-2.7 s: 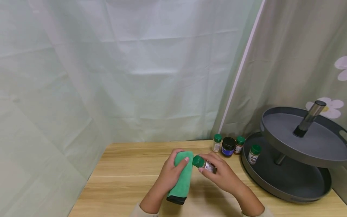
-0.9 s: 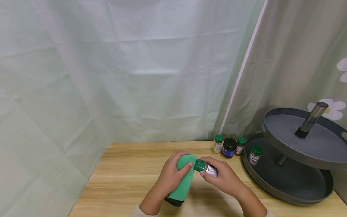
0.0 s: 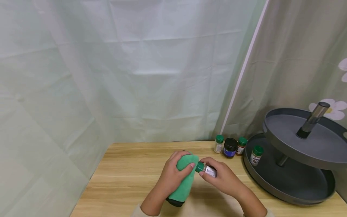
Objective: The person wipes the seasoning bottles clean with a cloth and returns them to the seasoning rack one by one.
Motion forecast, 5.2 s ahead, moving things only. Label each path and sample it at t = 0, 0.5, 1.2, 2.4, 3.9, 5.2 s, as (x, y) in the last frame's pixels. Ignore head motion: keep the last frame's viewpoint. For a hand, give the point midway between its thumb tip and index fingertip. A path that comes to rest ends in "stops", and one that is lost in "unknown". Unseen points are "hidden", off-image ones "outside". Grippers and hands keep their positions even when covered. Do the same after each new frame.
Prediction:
green cloth with black edge: (184, 182) (182, 181) (188, 180) (194, 185) stops
green-capped bottle of beige seasoning: (206, 169) (207, 167) (204, 165) (208, 163) (210, 163) (211, 164)
left hand: (188, 159) (187, 159) (187, 156) (193, 160) (195, 162) (195, 162)
right hand: (193, 169) (195, 166) (199, 158) (203, 155) (207, 154) (209, 155)

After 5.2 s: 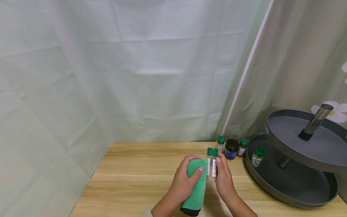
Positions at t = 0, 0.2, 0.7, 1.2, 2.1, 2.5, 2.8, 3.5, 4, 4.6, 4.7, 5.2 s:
green cloth with black edge: (196, 187) (194, 186) (192, 181) (197, 187) (191, 180) (194, 183) (197, 187) (193, 183) (194, 183) (198, 188) (196, 186) (193, 182)
green-capped bottle of beige seasoning: (212, 165) (209, 166) (205, 169) (212, 164) (204, 169) (207, 168) (213, 165) (207, 168) (208, 168) (213, 165) (211, 165) (206, 170)
left hand: (196, 163) (194, 160) (188, 157) (196, 163) (187, 156) (191, 159) (196, 163) (190, 158) (192, 159) (197, 163) (196, 162) (190, 157)
right hand: (210, 156) (207, 156) (199, 161) (211, 155) (197, 162) (199, 160) (205, 157) (202, 158) (202, 159) (212, 155) (210, 156) (199, 161)

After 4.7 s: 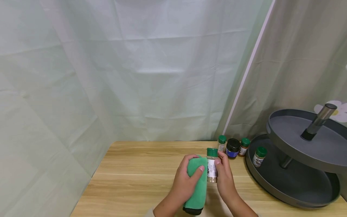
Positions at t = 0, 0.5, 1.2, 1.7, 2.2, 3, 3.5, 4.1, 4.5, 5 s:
green-capped bottle of beige seasoning: (212, 165) (207, 169) (214, 165) (207, 169) (208, 166) (215, 158) (218, 156) (220, 156) (217, 158) (220, 156)
left hand: (196, 162) (190, 157) (198, 163) (190, 157) (193, 159) (192, 158) (192, 158) (197, 162) (192, 158) (195, 161)
right hand: (211, 156) (200, 161) (212, 155) (201, 159) (201, 158) (211, 152) (213, 153) (215, 151) (212, 154) (215, 152)

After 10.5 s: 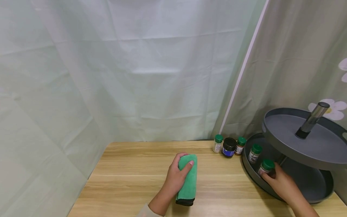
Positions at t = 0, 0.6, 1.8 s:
green-capped bottle of beige seasoning: (265, 168) (258, 159) (258, 151)
right hand: (261, 168) (256, 161) (228, 143)

